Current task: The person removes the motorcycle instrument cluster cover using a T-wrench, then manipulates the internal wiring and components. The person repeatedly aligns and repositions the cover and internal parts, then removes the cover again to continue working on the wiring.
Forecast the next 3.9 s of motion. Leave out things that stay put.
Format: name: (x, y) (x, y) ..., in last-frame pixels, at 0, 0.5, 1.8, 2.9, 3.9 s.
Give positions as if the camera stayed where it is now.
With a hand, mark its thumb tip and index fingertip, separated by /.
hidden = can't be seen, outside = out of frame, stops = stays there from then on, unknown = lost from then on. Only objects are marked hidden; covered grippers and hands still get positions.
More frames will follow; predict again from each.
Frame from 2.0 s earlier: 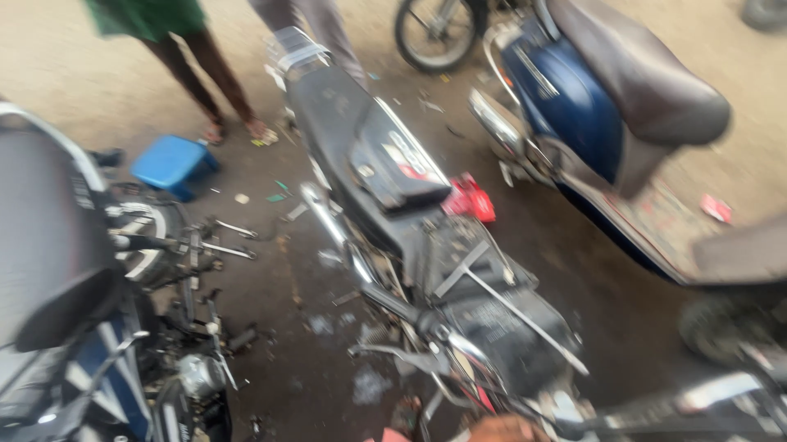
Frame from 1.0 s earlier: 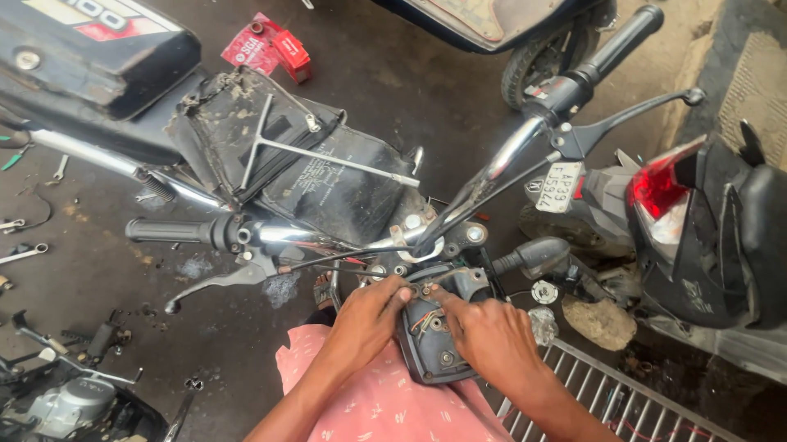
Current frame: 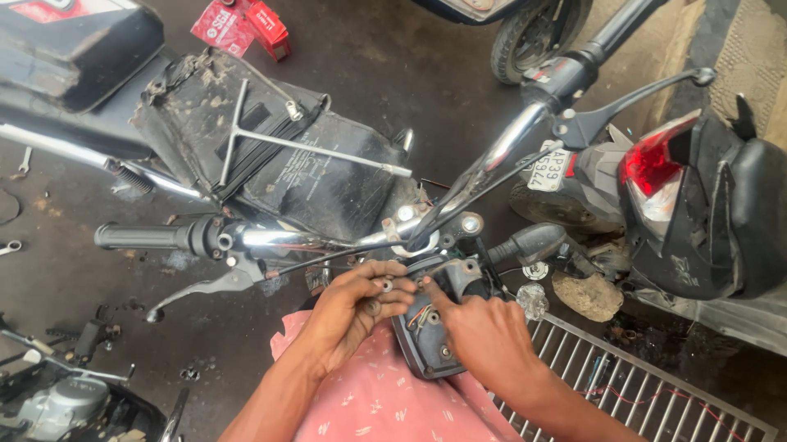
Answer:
left hand: (380, 281)/(401, 271) (376, 287)/(392, 279) (409, 277)/(408, 276) (404, 280)/(410, 277) (418, 290)/(416, 280)
right hand: (462, 326)/(428, 276) (454, 318)/(429, 275) (448, 311)/(429, 270) (424, 297)/(428, 283) (443, 299)/(438, 277)

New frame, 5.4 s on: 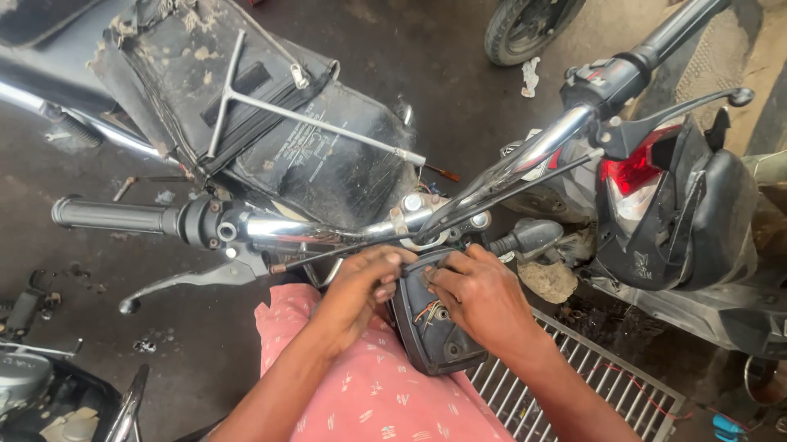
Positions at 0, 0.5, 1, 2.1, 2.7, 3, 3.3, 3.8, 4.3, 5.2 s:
black instrument cluster cover: (440, 314) (440, 315) (447, 318) (446, 316) (445, 319) (446, 319) (450, 319) (447, 323) (456, 324) (448, 321)
left hand: (397, 258)/(417, 259) (381, 264)/(398, 260) (406, 250)/(423, 250) (397, 270)/(413, 260) (406, 303)/(422, 270) (412, 281)/(418, 270) (415, 279)/(409, 280) (420, 288)/(422, 278) (430, 295)/(429, 284) (425, 294)/(431, 276)
right hand: (432, 291)/(431, 276) (435, 284)/(432, 270) (442, 287)/(433, 271) (449, 276)/(448, 265) (440, 293)/(440, 284) (435, 286)/(433, 276) (446, 291)/(434, 274) (446, 290)/(436, 278) (450, 280)/(446, 259) (444, 296)/(429, 289)

